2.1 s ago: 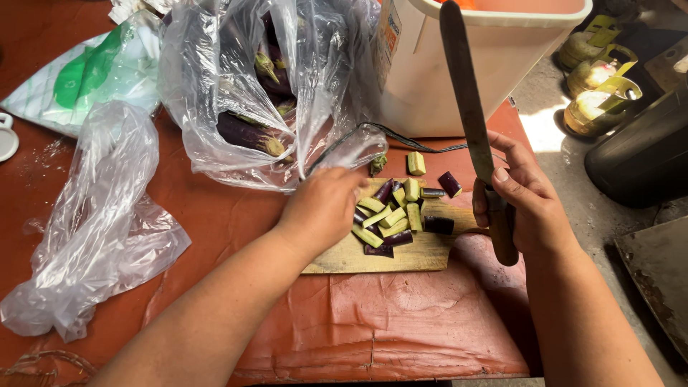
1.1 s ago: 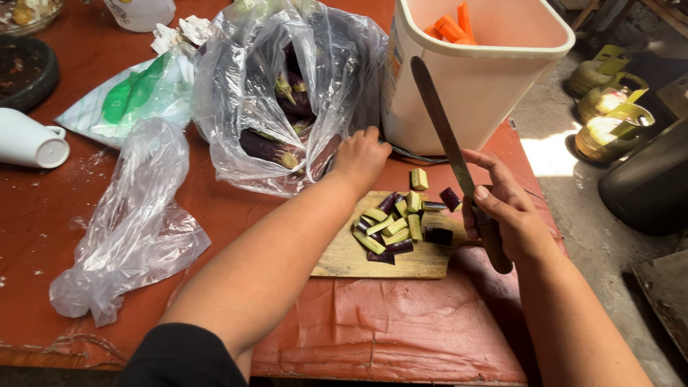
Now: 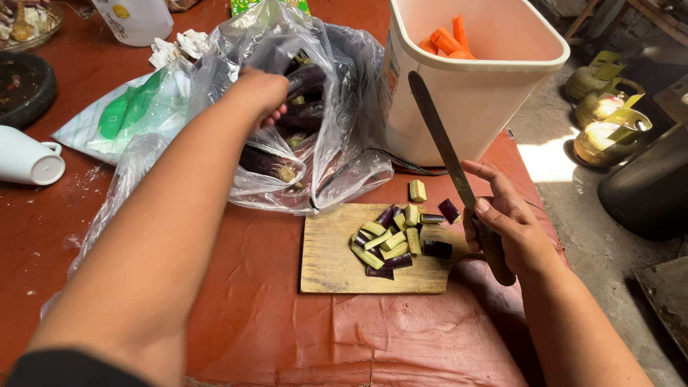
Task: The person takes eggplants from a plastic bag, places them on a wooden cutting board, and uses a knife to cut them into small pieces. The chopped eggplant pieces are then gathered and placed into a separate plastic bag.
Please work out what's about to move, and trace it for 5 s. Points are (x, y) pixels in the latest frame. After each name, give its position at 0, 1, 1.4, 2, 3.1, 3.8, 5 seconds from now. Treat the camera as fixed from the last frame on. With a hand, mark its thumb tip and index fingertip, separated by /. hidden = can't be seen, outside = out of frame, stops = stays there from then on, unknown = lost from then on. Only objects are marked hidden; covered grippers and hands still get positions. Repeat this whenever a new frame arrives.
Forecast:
long kitchen knife: (459, 180) (418, 188) (402, 191) (421, 178) (392, 163) (396, 160) (390, 232)
purple eggplant: (296, 82) (359, 193) (354, 204) (367, 202) (333, 181) (345, 187) (357, 176)
left hand: (283, 90)/(270, 93) (391, 201)/(393, 186) (392, 203)/(392, 193) (405, 205)/(398, 199) (360, 181)/(357, 169) (369, 192)/(357, 172) (357, 182)/(373, 181)
right hand: (476, 204)/(464, 166) (429, 233)/(432, 181) (420, 232)/(428, 184) (437, 218)/(434, 181) (403, 178)/(392, 161) (408, 166)/(396, 167) (410, 253)/(391, 213)

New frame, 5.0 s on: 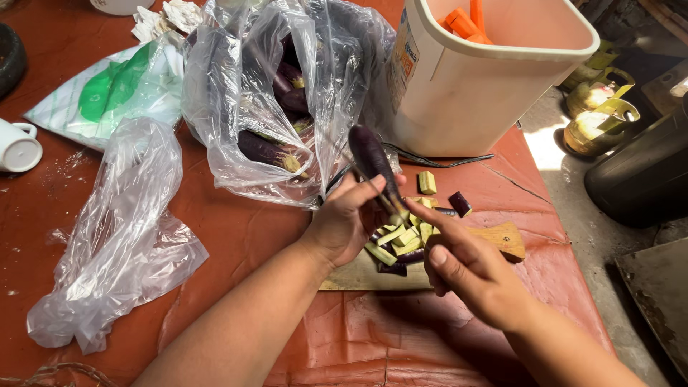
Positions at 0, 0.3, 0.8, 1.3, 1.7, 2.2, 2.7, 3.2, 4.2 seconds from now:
long kitchen knife: (414, 231) (418, 224) (419, 222) (422, 224) (403, 217) (401, 215) (397, 218) (399, 218) (399, 210)
purple eggplant: (375, 170) (382, 172) (381, 173) (389, 175) (390, 182) (404, 198) (407, 205) (416, 213) (424, 225)
left hand: (376, 177)/(390, 176) (389, 185)/(380, 159) (387, 183)/(388, 166) (398, 193)/(392, 163) (363, 166)/(360, 140) (380, 179)/(381, 156) (383, 180)/(391, 163) (392, 188)/(399, 165) (403, 204)/(399, 176)
right hand: (437, 255)/(413, 210) (439, 255)/(427, 204) (439, 256)/(426, 203) (440, 254)/(431, 211) (436, 263)/(426, 210) (436, 259)/(430, 209) (437, 265)/(427, 208) (440, 261)/(434, 202) (437, 255)/(433, 197)

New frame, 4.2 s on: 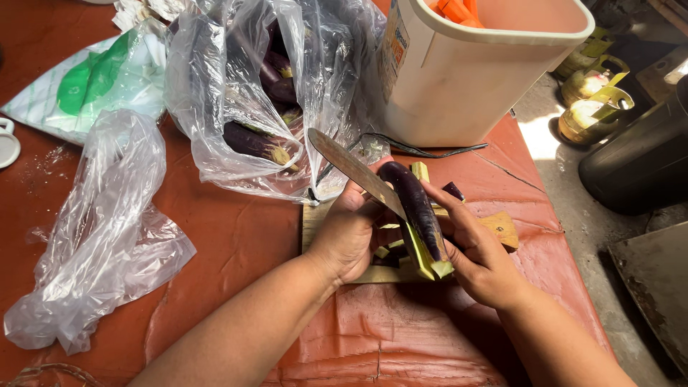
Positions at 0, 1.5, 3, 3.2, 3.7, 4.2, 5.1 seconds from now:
long kitchen knife: (391, 200) (395, 177) (477, 167) (449, 168) (434, 177) (387, 203) (388, 205)
purple eggplant: (417, 215) (419, 223) (359, 201) (358, 209) (360, 198) (355, 173) (381, 182)
left hand: (395, 194)/(391, 164) (404, 207)/(427, 201) (370, 235)/(357, 181) (376, 222)/(345, 199) (371, 176)/(365, 171) (352, 165)/(350, 159) (374, 177)/(378, 169)
right hand: (430, 245)/(426, 186) (438, 227)/(436, 182) (490, 191)/(500, 137) (474, 201)/(464, 156) (460, 217)/(436, 181) (432, 249)/(409, 205) (431, 248)/(414, 207)

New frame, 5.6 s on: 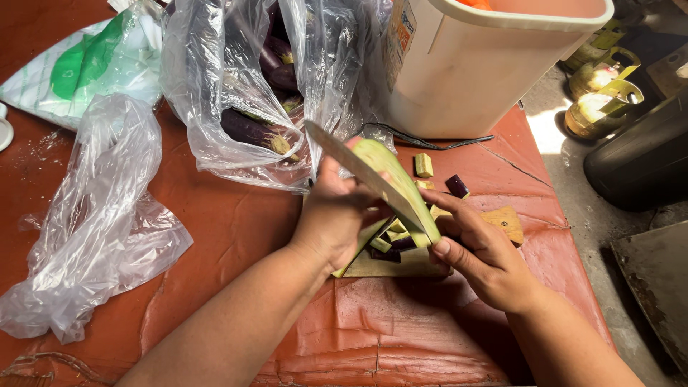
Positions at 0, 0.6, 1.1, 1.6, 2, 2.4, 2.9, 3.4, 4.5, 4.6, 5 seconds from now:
long kitchen knife: (394, 199) (394, 187) (409, 170) (448, 154) (473, 157) (445, 168) (401, 188) (399, 196) (393, 205) (392, 202) (394, 198)
purple eggplant: (398, 185) (418, 212) (425, 236) (386, 178) (419, 211) (389, 172) (361, 157) (363, 157) (387, 180) (393, 186) (404, 194)
long eggplant strip: hidden hidden hidden (436, 215) (454, 207) stops
left hand: (388, 181)/(360, 144) (406, 201)/(398, 167) (424, 218)/(426, 190) (388, 188)/(381, 148) (408, 223)/(416, 188) (386, 170)/(384, 156) (363, 152)/(362, 134) (365, 153)/(358, 128) (371, 161)/(380, 149) (378, 167)/(388, 154) (372, 164)/(372, 151)
right hand: (437, 243)/(420, 196) (437, 236)/(426, 185) (441, 210)/(426, 172) (455, 185)/(475, 134) (455, 205)/(452, 197) (446, 224)/(443, 182) (444, 238)/(417, 196) (441, 241)/(416, 197) (440, 252)/(414, 200) (438, 251)/(415, 200) (438, 246)/(418, 196)

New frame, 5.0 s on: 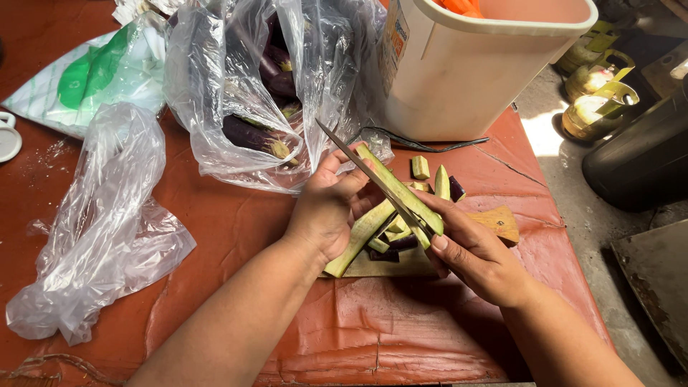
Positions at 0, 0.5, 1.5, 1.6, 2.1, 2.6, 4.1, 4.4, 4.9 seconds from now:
long kitchen knife: (391, 197) (389, 179) (450, 137) (443, 142) (467, 144) (491, 146) (428, 184) (432, 169) (416, 194)
purple eggplant: (401, 193) (422, 212) (441, 201) (436, 202) (428, 195) (412, 186) (403, 194) (402, 197) (388, 187)
left hand: (370, 164)/(369, 152) (396, 190)/(396, 167) (419, 248)/(427, 229) (425, 223)/(431, 220) (413, 209)/(426, 215) (407, 205)/(404, 199) (399, 201)/(410, 197) (412, 217)/(418, 208) (395, 190)/(396, 178)
right hand: (434, 242)/(415, 195) (435, 235)/(423, 185) (464, 191)/(481, 139) (456, 194)/(472, 141) (481, 173)/(491, 129) (495, 187)/(469, 156) (448, 215)/(447, 168) (454, 204)/(451, 180) (435, 221)/(441, 160)

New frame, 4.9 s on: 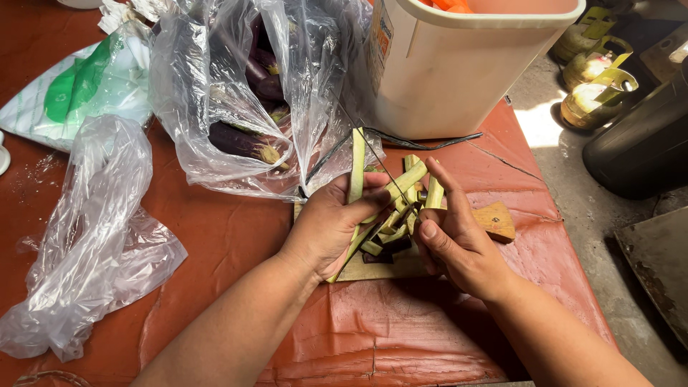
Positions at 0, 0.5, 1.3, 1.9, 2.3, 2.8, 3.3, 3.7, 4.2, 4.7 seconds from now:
long kitchen knife: (404, 198) (411, 195) (406, 196) (406, 198) (411, 183) (398, 192) (409, 198) (473, 141) (503, 131) (496, 136)
purple eggplant: (376, 191) (374, 199) (394, 192) (408, 193) (394, 190) (403, 182) (416, 189) hidden hidden hidden
long eggplant strip: (434, 193) (434, 193) (434, 193) (434, 193) (434, 193) (434, 193) (434, 193) (434, 193) (486, 212) (463, 199)
left hand: (383, 194)/(384, 182) (407, 218)/(396, 201) (397, 209)/(389, 189) (399, 211)/(394, 204) (388, 199)/(395, 184) (385, 198)/(376, 176) (412, 218)/(396, 197) (420, 215)/(415, 198) (437, 209)/(434, 207) (408, 215)/(410, 198)
right hand: (424, 225)/(429, 162) (425, 212)/(426, 174) (428, 225)/(436, 157) (425, 224)/(430, 166) (439, 225)/(425, 170) (425, 227)/(425, 162) (428, 215)/(428, 175) (491, 173)/(479, 134) (521, 159)/(497, 132) (469, 185)/(464, 168)

